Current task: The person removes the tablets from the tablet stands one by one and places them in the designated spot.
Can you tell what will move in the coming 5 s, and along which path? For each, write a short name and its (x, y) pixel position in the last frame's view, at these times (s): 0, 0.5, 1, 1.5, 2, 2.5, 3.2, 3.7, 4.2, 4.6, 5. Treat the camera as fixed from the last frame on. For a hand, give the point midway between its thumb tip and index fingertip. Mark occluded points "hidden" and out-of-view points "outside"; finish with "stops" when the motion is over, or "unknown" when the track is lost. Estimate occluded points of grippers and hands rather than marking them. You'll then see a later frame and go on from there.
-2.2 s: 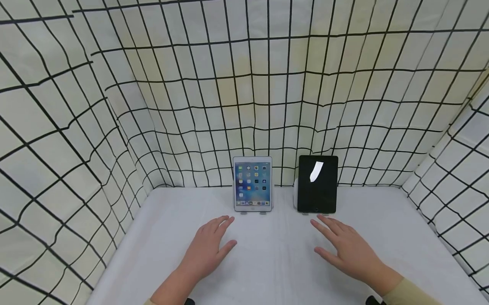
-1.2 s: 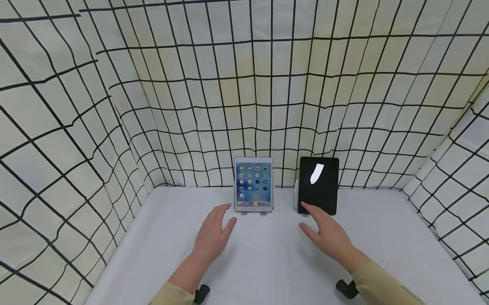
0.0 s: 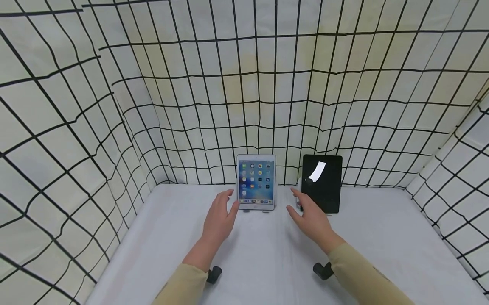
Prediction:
left hand: (227, 195) (228, 190) (225, 183) (224, 179) (226, 175) stops
right hand: (279, 197) (273, 192) (270, 186) (270, 182) (269, 174) stops

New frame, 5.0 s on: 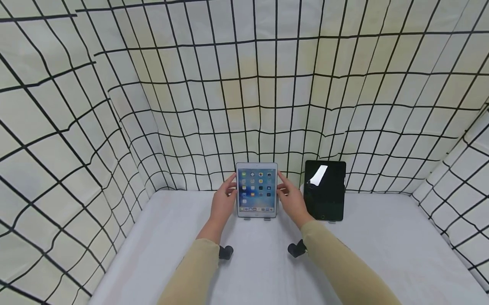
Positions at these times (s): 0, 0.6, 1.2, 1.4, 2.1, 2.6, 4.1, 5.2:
white tablet: (257, 190) (256, 193) (260, 198) (262, 201) (263, 214) (262, 221) (253, 253) (252, 258)
left hand: (228, 180) (226, 182) (229, 186) (229, 189) (230, 200) (228, 205) (222, 236) (221, 242)
right hand: (268, 180) (267, 182) (273, 185) (275, 188) (278, 199) (276, 204) (266, 235) (265, 242)

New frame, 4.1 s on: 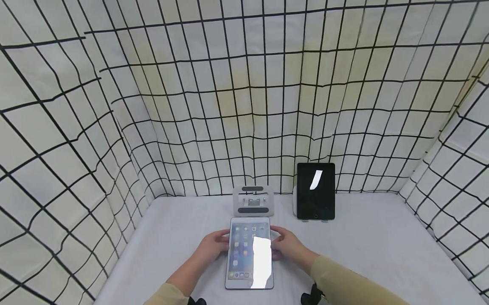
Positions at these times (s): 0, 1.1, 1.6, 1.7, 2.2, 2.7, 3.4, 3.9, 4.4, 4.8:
left hand: (220, 237) (220, 243) (220, 243) (220, 243) (220, 242) (220, 241) (221, 237) (226, 231) (234, 228) (244, 224)
right hand: (262, 235) (261, 242) (262, 241) (261, 241) (261, 240) (260, 240) (260, 238) (268, 235) (281, 231) (294, 225)

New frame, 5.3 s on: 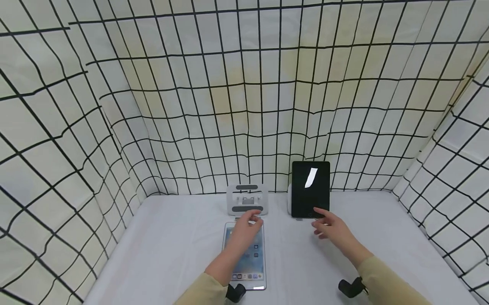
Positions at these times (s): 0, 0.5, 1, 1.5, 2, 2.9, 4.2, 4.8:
left hand: (253, 215) (262, 206) (269, 198) (274, 190) (278, 184) (282, 182) stops
right hand: (303, 215) (313, 208) (319, 201) (322, 193) (322, 186) (321, 180) (324, 184) (323, 184)

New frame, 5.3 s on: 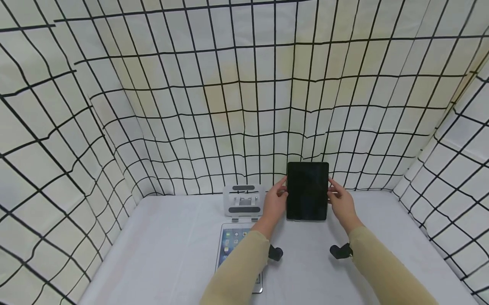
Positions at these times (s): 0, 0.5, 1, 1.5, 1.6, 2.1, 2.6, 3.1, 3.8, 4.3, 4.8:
black tablet: (307, 191) (308, 195) (309, 204) (309, 212) (310, 214) (310, 225) (309, 238) (308, 249) (308, 255) (310, 255) (312, 255)
left hand: (277, 183) (277, 187) (277, 196) (277, 203) (277, 205) (276, 215) (275, 227) (274, 238) (273, 244) (275, 250) (277, 247)
right hand: (319, 184) (320, 187) (321, 193) (321, 200) (321, 202) (320, 213) (319, 226) (317, 237) (318, 243) (320, 243) (322, 243)

